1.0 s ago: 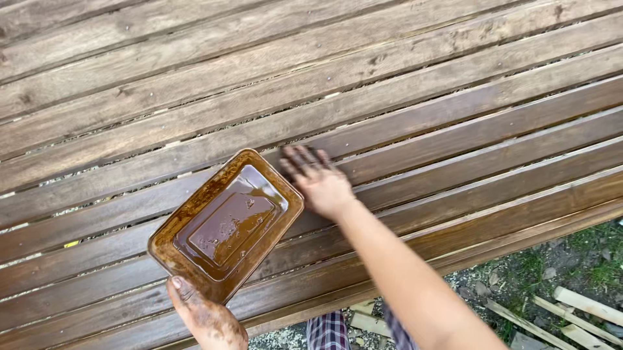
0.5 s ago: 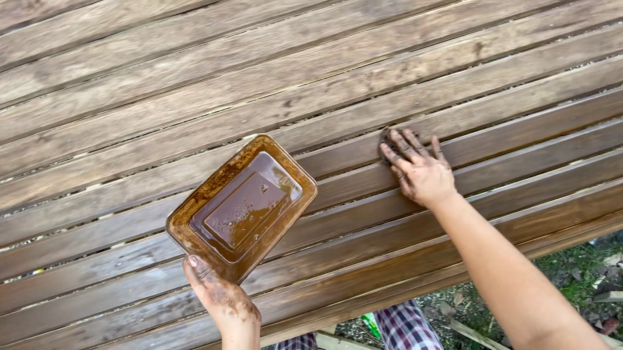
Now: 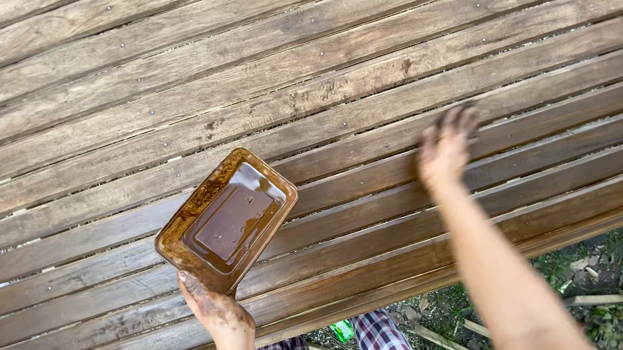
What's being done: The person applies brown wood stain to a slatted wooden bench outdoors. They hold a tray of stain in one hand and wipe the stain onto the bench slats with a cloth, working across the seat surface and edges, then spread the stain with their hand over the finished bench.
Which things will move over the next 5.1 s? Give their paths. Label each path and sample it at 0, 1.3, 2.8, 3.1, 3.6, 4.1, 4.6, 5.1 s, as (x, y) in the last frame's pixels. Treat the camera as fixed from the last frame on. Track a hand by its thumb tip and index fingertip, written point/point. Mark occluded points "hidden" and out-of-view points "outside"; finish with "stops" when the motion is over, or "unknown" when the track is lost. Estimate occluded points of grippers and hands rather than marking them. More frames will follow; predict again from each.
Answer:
plastic tray of brown stain: (227, 220) (310, 193) (326, 178) (305, 188) (353, 167) (351, 182) (408, 192) (402, 188)
dark stain-soaked cloth: (450, 126) (409, 149) (333, 162) (325, 154) (567, 72) (407, 117) (548, 65) (437, 162)
left hand: (195, 283)/(180, 269) (274, 217)/(265, 205) (265, 257)/(242, 242) (247, 269)/(232, 250) (303, 212)/(294, 205) (295, 223)/(289, 215) (354, 219)/(350, 217) (345, 209)/(330, 207)
right hand: (428, 122)/(459, 96) (414, 168)/(408, 143) (328, 198)/(324, 152) (330, 186)/(319, 157) (525, 80)/(563, 56) (389, 159)/(398, 118) (524, 95)/(537, 54) (456, 177)/(448, 152)

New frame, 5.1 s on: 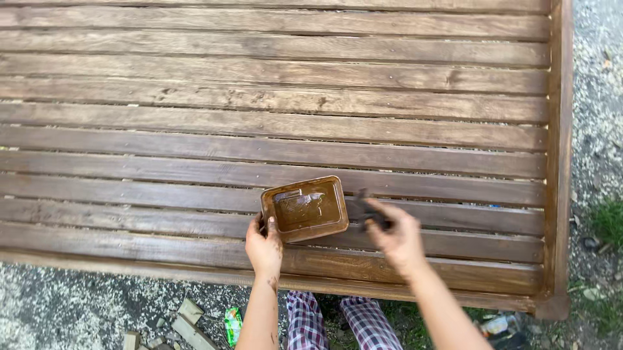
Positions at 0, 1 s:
plastic tray of brown stain: (305, 209) (264, 261)
dark stain-soaked cloth: (369, 212) (285, 267)
left hand: (271, 217)/(263, 212) (48, 275)/outside
right hand: (367, 225)/(369, 202) (274, 207)/(298, 115)

